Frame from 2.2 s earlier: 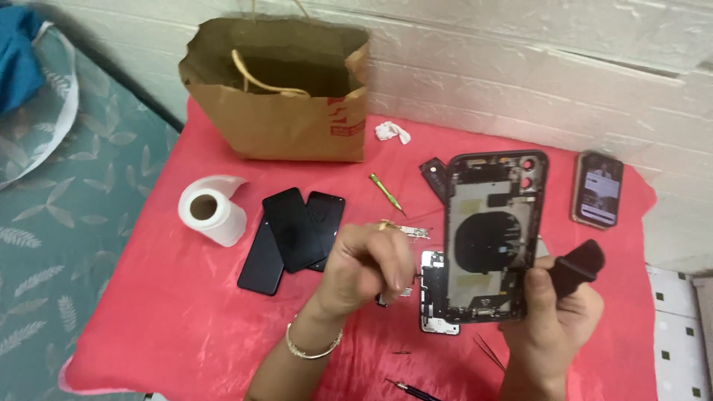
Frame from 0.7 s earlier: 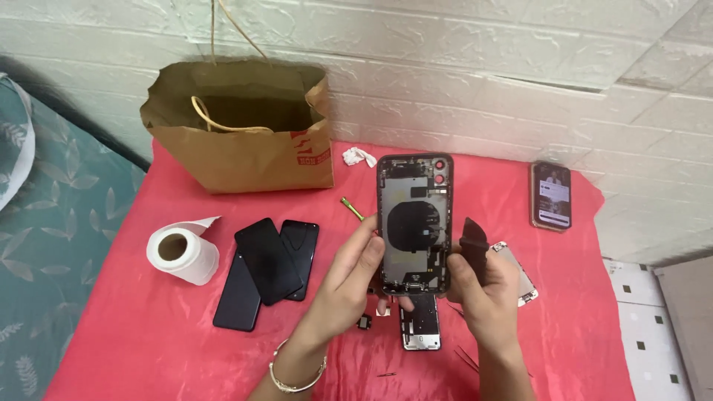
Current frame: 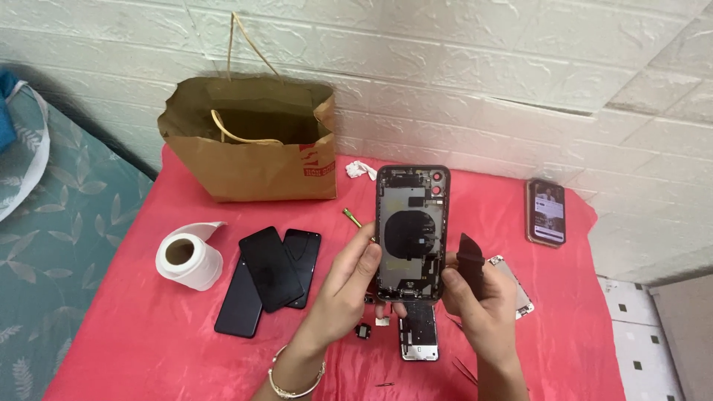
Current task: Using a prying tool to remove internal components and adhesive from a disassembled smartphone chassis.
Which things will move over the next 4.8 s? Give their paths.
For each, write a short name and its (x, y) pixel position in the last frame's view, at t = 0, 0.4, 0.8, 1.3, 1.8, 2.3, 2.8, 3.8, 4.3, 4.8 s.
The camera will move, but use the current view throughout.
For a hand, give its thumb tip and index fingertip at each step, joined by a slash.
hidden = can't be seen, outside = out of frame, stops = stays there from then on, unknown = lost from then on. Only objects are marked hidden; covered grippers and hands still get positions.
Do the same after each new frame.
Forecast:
left hand: (374, 249)/(374, 223) (389, 247)/(404, 225) (389, 249)/(406, 232) (385, 256)/(404, 241) (388, 254)/(408, 230) (391, 249)/(410, 233) (388, 253)/(409, 234) (380, 253)/(402, 234) (382, 256)/(406, 237) (372, 260)/(395, 241)
right hand: (449, 270)/(437, 268) (455, 267)/(442, 264) (452, 271)/(444, 265) (450, 276)/(442, 269) (452, 274)/(441, 264) (453, 274)/(441, 275) (455, 272)/(446, 268) (446, 278)/(440, 272) (447, 277)/(442, 275) (449, 277)/(446, 285)

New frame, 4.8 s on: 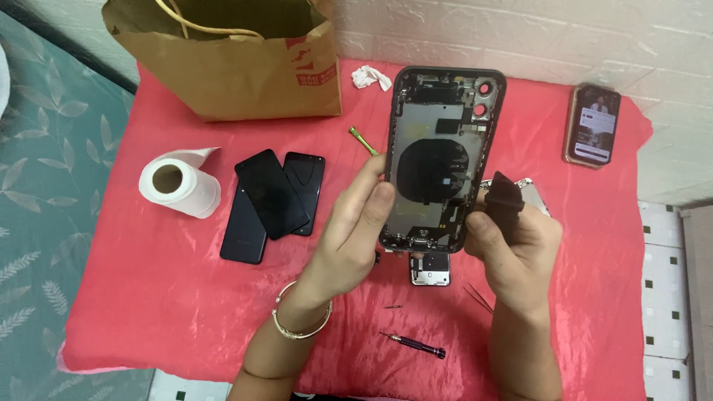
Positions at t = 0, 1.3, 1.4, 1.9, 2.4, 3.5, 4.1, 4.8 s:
black open phone chassis: (438, 160) (440, 161) (440, 160) (441, 161) (439, 160) (418, 191) (399, 218) (393, 225)
black-handled prying blade: (504, 203) (502, 202) (501, 201) (500, 201) (498, 202) (476, 227) (456, 253) (452, 240)
left hand: (375, 190)/(407, 165) (381, 185)/(412, 160) (385, 183)/(416, 159) (383, 183)/(415, 158) (387, 185)/(420, 160) (369, 180)/(418, 161) (345, 189)/(421, 170) (341, 213)/(407, 131)
right hand: (473, 208)/(468, 218) (471, 212)/(469, 229) (470, 211)/(468, 226) (470, 213)/(473, 230) (468, 212)/(476, 238) (448, 236)/(455, 249) (426, 260)/(418, 250) (453, 262)/(470, 221)

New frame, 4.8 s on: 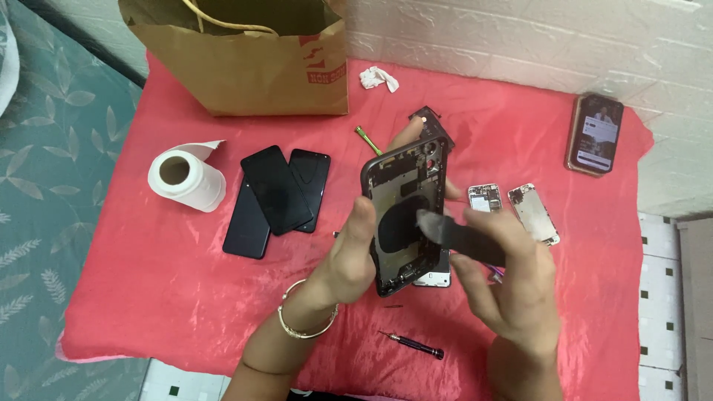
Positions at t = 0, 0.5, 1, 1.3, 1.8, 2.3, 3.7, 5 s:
black open phone chassis: (405, 216) (417, 225) (418, 230) (416, 229) (420, 233) (419, 226) (401, 220) (406, 221)
black-handled prying blade: (459, 236) (456, 239) (467, 242) (466, 251) (455, 239) (450, 240) (459, 252) (443, 233)
left hand: (358, 200)/(420, 127) (382, 228)/(428, 144) (387, 236)/(426, 146) (382, 234)/(426, 145) (381, 229)/(438, 148) (429, 224)/(468, 195) (407, 196)/(435, 158) (415, 205)/(447, 193)
right hand: (459, 257)/(477, 217) (450, 257)/(464, 224) (475, 263)/(472, 227) (476, 275)/(473, 232) (464, 258)/(466, 222) (456, 259)/(464, 225) (454, 254)/(469, 232) (439, 243)/(459, 220)

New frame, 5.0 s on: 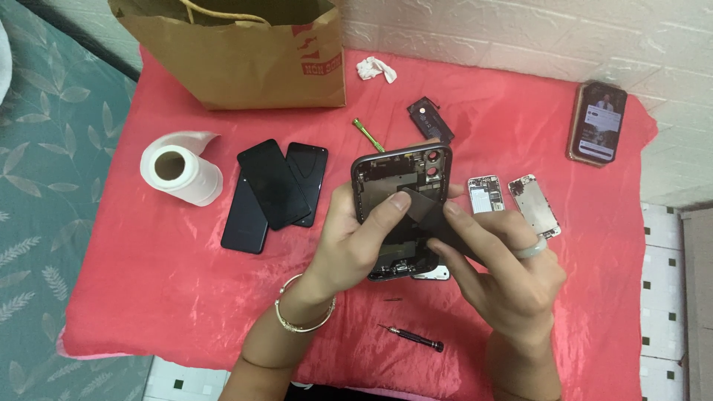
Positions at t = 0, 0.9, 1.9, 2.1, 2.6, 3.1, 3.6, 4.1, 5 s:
black open phone chassis: (400, 212) (395, 209) (401, 219) (399, 219) (395, 219) (393, 211) (396, 206) (393, 204) (389, 201)
black-handled prying blade: (439, 224) (437, 226) (491, 234) (492, 236) (494, 238) (496, 238) (475, 233) (465, 231) (471, 228)
left hand: (408, 196)/(441, 183) (409, 192)/(441, 187) (405, 187)/(424, 175) (404, 186)/(421, 178) (403, 185)/(433, 180) (400, 177)/(430, 182) (405, 183)/(438, 183) (405, 182)/(440, 179) (399, 179)/(431, 175)
right hand: (435, 235)/(455, 210) (435, 239)/(455, 214) (481, 246)/(504, 216) (480, 247)/(505, 214) (486, 252)/(506, 215) (486, 251)/(505, 214) (470, 244)/(488, 213) (456, 244)/(477, 213) (458, 238)/(480, 205)

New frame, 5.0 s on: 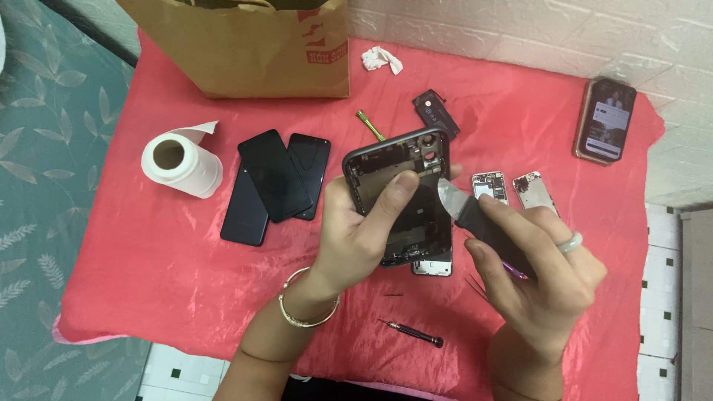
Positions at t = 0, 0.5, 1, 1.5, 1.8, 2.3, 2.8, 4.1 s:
black open phone chassis: (401, 197) (395, 187) (393, 182) (390, 184) (392, 187) (395, 190) (391, 191) (346, 304)
black-handled prying blade: (483, 226) (486, 230) (492, 228) (495, 228) (498, 228) (501, 225) (524, 235) (438, 320)
left hand: (414, 174)/(446, 170) (398, 152)/(429, 145) (394, 143)/(430, 142) (392, 149)/(424, 144) (390, 149)/(428, 148) (402, 159)/(434, 160) (401, 169)/(429, 169) (336, 298)/(329, 257)
right hand: (470, 237)/(494, 203) (477, 239)/(495, 207) (480, 237)/(499, 207) (484, 233)/(500, 204) (484, 236)/(506, 207) (485, 233)/(509, 204) (509, 245)/(531, 205) (434, 332)/(439, 311)

